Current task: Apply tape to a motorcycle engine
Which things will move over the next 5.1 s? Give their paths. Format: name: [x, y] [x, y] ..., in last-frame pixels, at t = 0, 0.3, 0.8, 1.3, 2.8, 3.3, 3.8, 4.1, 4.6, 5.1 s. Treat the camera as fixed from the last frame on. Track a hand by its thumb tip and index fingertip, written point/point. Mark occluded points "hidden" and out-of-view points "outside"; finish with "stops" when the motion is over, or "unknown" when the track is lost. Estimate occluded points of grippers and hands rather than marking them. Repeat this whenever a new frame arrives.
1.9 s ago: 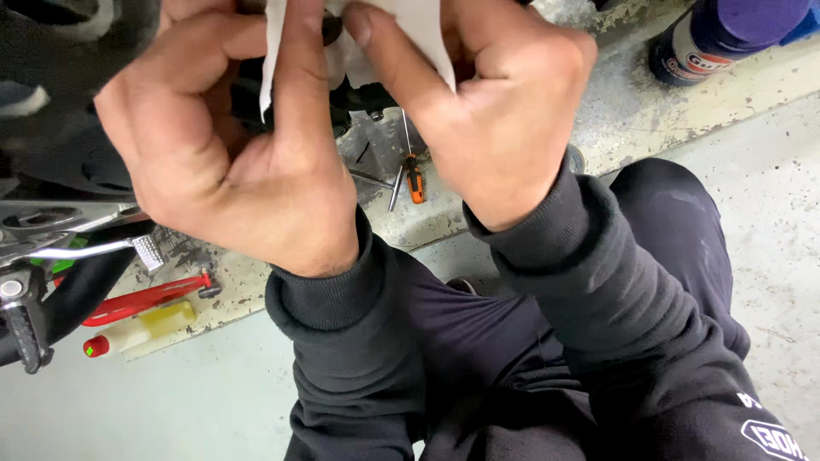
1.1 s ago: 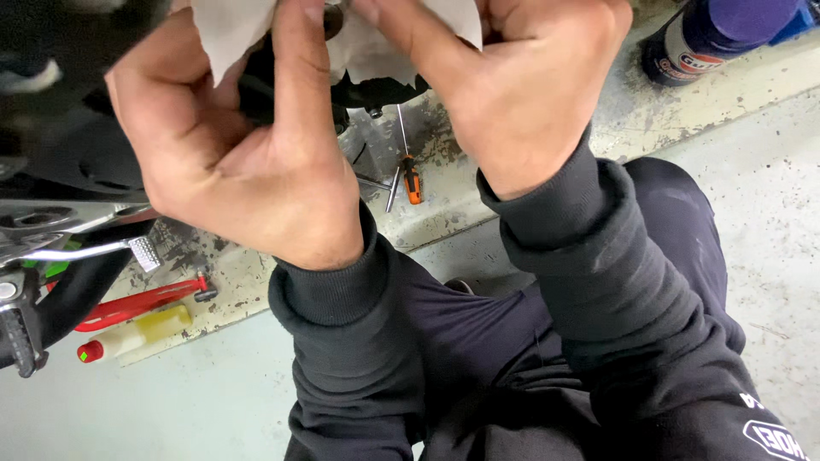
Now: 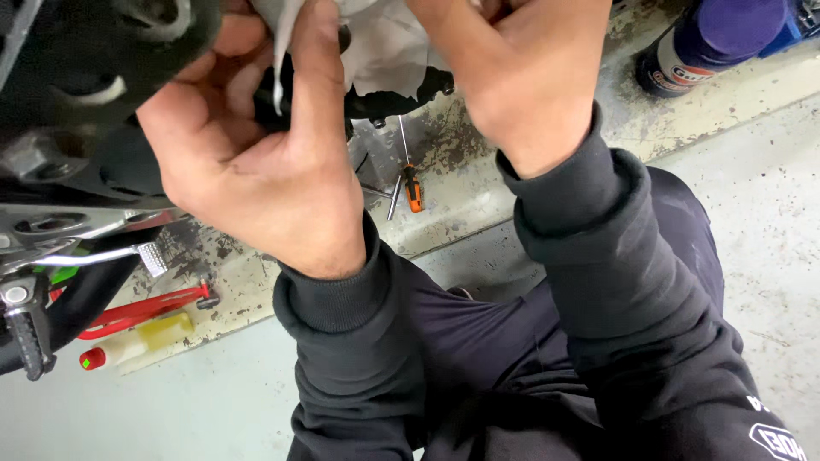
roll of white masking tape: [530, 189] [530, 189] [530, 189] [530, 189] [530, 189] [546, 186] [523, 207] [510, 214] [550, 224] [579, 238]
long strip of white masking tape: [365, 13] [359, 10] [364, 1] outside [371, 4] stops
left hand: [315, 19]/[239, 37] [250, 42]/[228, 29] [282, 23]/[155, 18] [214, 7]/[100, 6] [244, 140]/[237, 101] [503, 181]/[490, 183] [506, 192]/[507, 170] [501, 189]/[502, 179] [509, 183]/[507, 178] [509, 174]/[502, 171]
right hand: outside/[526, 18] outside/[464, 28] outside outside/[480, 34] [561, 119]/[582, 138] [556, 205]/[559, 196] [527, 203]/[535, 196] [520, 215]/[525, 202] [536, 205]/[551, 179] [560, 202]/[573, 185]

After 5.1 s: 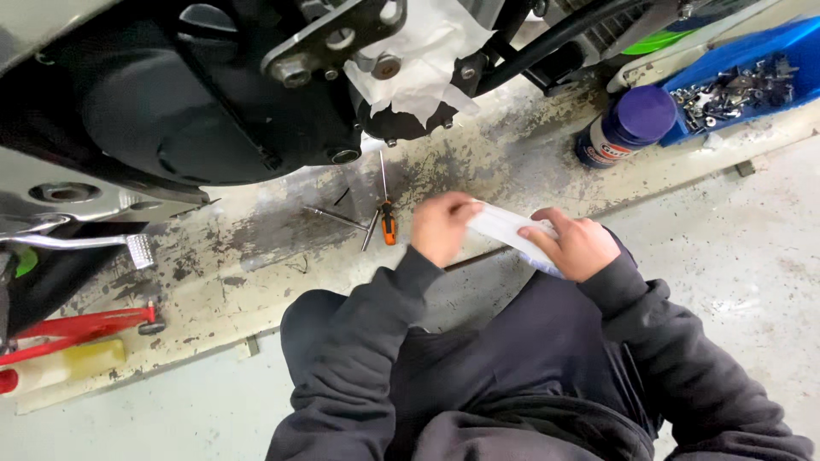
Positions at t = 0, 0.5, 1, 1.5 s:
roll of white masking tape: [545, 251] [549, 251] [536, 249] [563, 199]
short strip of white masking tape: [500, 225] [490, 257] [483, 273] [462, 231]
left hand: [483, 204]/[476, 203] [489, 215]/[477, 195] [510, 253]/[508, 254] [467, 199]/[469, 204]
right hand: [525, 231]/[534, 220] [522, 248]/[525, 243] [514, 247]/[511, 242] [564, 204]/[569, 198]

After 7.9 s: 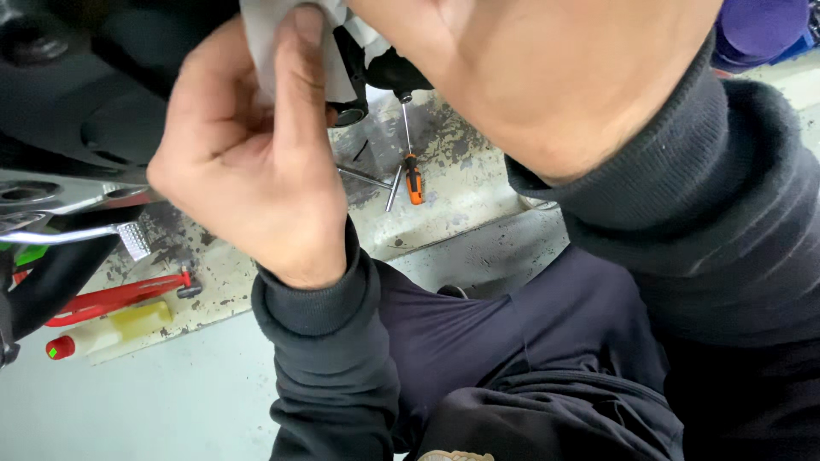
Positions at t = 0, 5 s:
short strip of white masking tape: [292, 45] [271, 26]
left hand: [303, 24]/[289, 30] [347, 7]/[332, 18]

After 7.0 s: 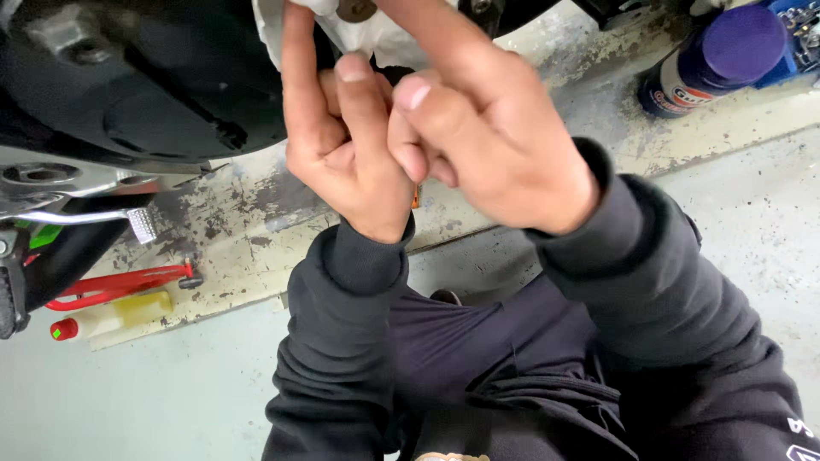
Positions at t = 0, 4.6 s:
short strip of white masking tape: [277, 26] [279, 5]
left hand: [347, 65]/[293, 11] [338, 100]/[305, 28]
right hand: [406, 89]/outside outside

